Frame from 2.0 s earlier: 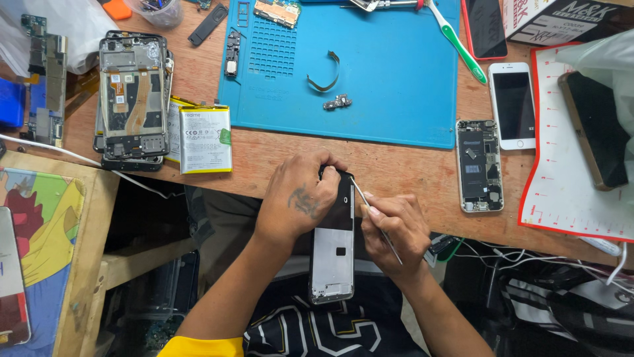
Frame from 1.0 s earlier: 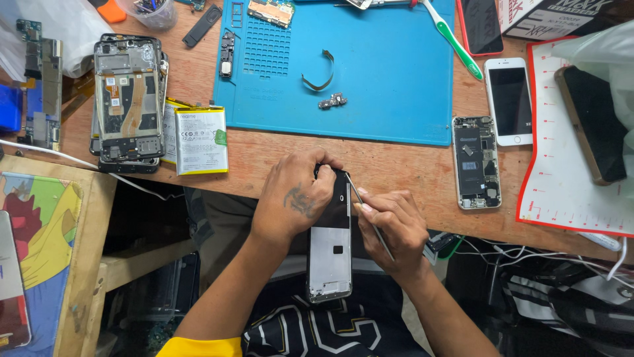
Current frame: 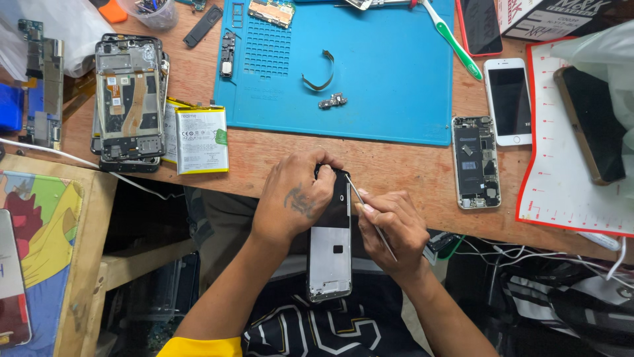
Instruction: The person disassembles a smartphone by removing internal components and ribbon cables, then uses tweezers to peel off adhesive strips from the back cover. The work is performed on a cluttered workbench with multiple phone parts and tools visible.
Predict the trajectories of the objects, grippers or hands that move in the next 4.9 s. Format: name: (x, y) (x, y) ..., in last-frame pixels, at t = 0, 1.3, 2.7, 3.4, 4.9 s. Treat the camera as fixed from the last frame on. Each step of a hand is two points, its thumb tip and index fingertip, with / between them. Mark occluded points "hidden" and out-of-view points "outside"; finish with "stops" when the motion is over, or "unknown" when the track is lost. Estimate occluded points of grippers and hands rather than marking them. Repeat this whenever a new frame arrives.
black and silver phone frame: (331, 234) (331, 233) (335, 223) (347, 209) (344, 229)
metal tweezers: (371, 218) (368, 215) (390, 215) (402, 200) (406, 209)
left hand: (326, 166)/(335, 166) (325, 166)/(334, 166) (326, 158)/(333, 156) (328, 153)/(330, 146) (315, 228)/(323, 221)
right hand: (356, 209)/(366, 213) (358, 210)/(364, 207) (373, 202)/(387, 206) (389, 190)/(396, 189) (388, 202)/(388, 187)

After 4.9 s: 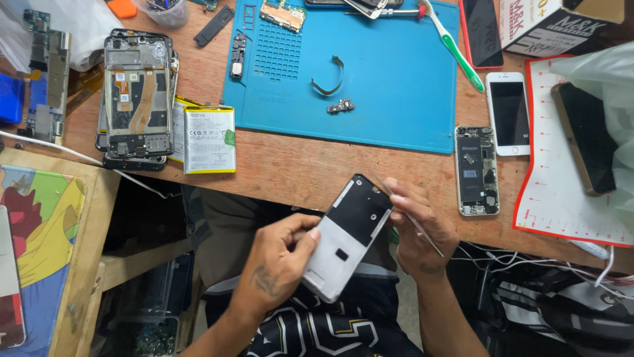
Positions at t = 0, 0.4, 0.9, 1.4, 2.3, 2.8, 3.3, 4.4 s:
black and silver phone frame: (347, 235) (331, 221) (338, 220) (308, 200) (306, 203) (305, 205) (306, 196) (309, 204)
metal tweezers: (409, 217) (385, 210) (386, 209) (393, 215) (388, 211) (390, 213) (388, 208) (385, 215)
left hand: (318, 233)/(326, 226) (317, 240)/(307, 190) (369, 275)/(317, 197) (344, 227)/(317, 167) (338, 227)/(314, 169) (337, 232)/(312, 174) (334, 222)/(319, 173) (344, 228)/(322, 173)
right hand: (391, 209)/(392, 195) (368, 199)/(370, 185) (368, 196)/(371, 185) (380, 199)/(378, 187) (374, 195)/(372, 186) (377, 197)/(373, 188) (370, 192)/(370, 182) (368, 198)/(369, 187)

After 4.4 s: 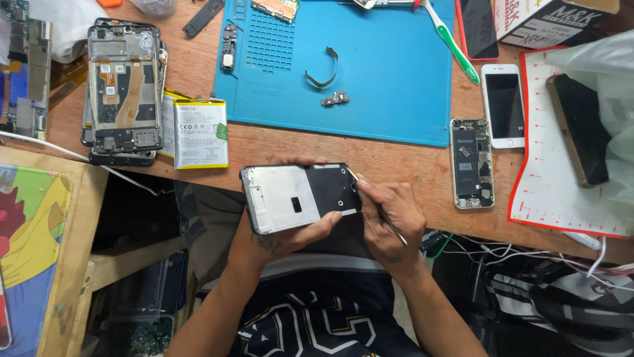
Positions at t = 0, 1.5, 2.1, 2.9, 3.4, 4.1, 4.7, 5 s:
black and silver phone frame: (302, 196) (302, 208) (300, 207) (298, 206) (302, 216) (300, 200) (293, 187) (292, 187)
metal tweezers: (377, 206) (376, 201) (373, 202) (376, 191) (379, 195) (379, 191) (382, 176) (386, 175)
left hand: (337, 220)/(314, 165) (339, 226)/(309, 175) (339, 224)/(306, 175) (334, 220)/(304, 173) (342, 227)/(303, 181) (345, 221)/(311, 176) (330, 212)/(305, 163) (329, 212)/(302, 163)
right hand: (361, 190)/(362, 178) (360, 185)/(357, 176) (355, 185)/(356, 174) (359, 183)/(353, 169) (360, 183)/(356, 174) (358, 185)/(352, 171) (363, 174)/(354, 164) (368, 173)/(361, 161)

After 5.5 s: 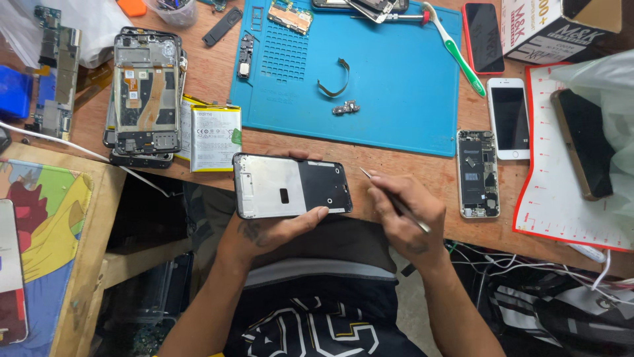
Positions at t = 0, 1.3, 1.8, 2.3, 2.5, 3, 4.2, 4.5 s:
black and silver phone frame: (293, 186) (288, 157) (302, 150) (306, 152) (307, 154) (310, 146) (310, 140) (310, 140)
metal tweezers: (395, 200) (408, 226) (377, 229) (384, 231) (383, 231) (379, 228) (375, 228) (370, 218)
left hand: (323, 214)/(299, 155) (306, 168)/(302, 125) (313, 155)/(314, 122) (314, 157)/(317, 125) (315, 156)/(318, 126) (318, 149)/(320, 129) (311, 131)/(293, 116) (311, 131)/(293, 113)
right hand: (377, 190)/(377, 180) (385, 209)/(387, 205) (358, 215)/(359, 208) (364, 215)/(368, 213) (363, 215)/(368, 213) (361, 212)/(364, 207) (360, 209)/(362, 204) (358, 204)/(359, 196)

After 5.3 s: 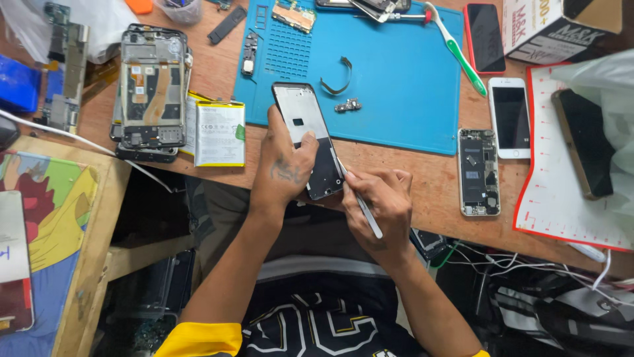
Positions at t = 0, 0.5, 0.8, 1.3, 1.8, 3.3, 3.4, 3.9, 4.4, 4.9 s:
black and silver phone frame: (308, 141) (313, 162) stops
metal tweezers: (360, 199) (362, 215) (360, 206) (355, 173) (361, 204) (356, 201) (356, 201) (355, 196) (358, 200) (353, 189)
left hand: (309, 130)/(292, 113) (316, 153)/(300, 133) (316, 154)/(300, 133) (318, 156)/(300, 132) (317, 154)/(298, 134) (314, 155)/(296, 138) stops
right hand: (349, 185)/(350, 177) (352, 203)/(353, 194) (348, 195)/(349, 182) (343, 164)/(343, 153) (349, 191)/(349, 183) (343, 190)/(344, 185) (343, 189)/(344, 185) (344, 184)/(342, 178) (343, 187)/(345, 183) (341, 179)/(342, 173)

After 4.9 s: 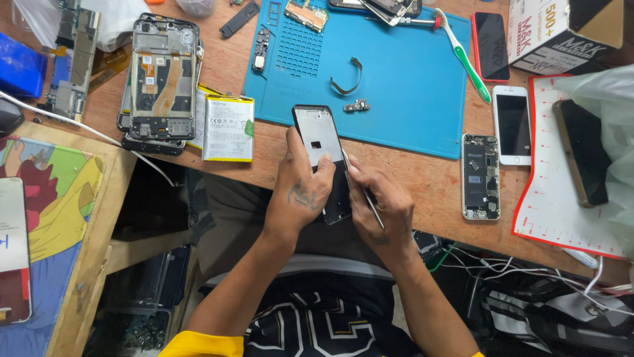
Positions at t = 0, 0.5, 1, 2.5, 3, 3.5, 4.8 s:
black and silver phone frame: (323, 164) (330, 187) (333, 215) (333, 221) (336, 224) (334, 226) (343, 239)
metal tweezers: (364, 190) (369, 193) (371, 208) (372, 204) (379, 193) (384, 200) (395, 188)
left hand: (326, 156)/(308, 137) (333, 177)/(318, 156) (336, 206)/(326, 184) (337, 213)/(325, 185) (336, 215)/(323, 181) (334, 215)/(324, 178) (345, 243)/(336, 201)
right hand: (351, 179)/(353, 173) (356, 182)/(358, 176) (358, 197)/(360, 191) (358, 191)/(360, 186) (362, 186)/(361, 181) (367, 192)/(365, 187) (367, 188)/(371, 177)

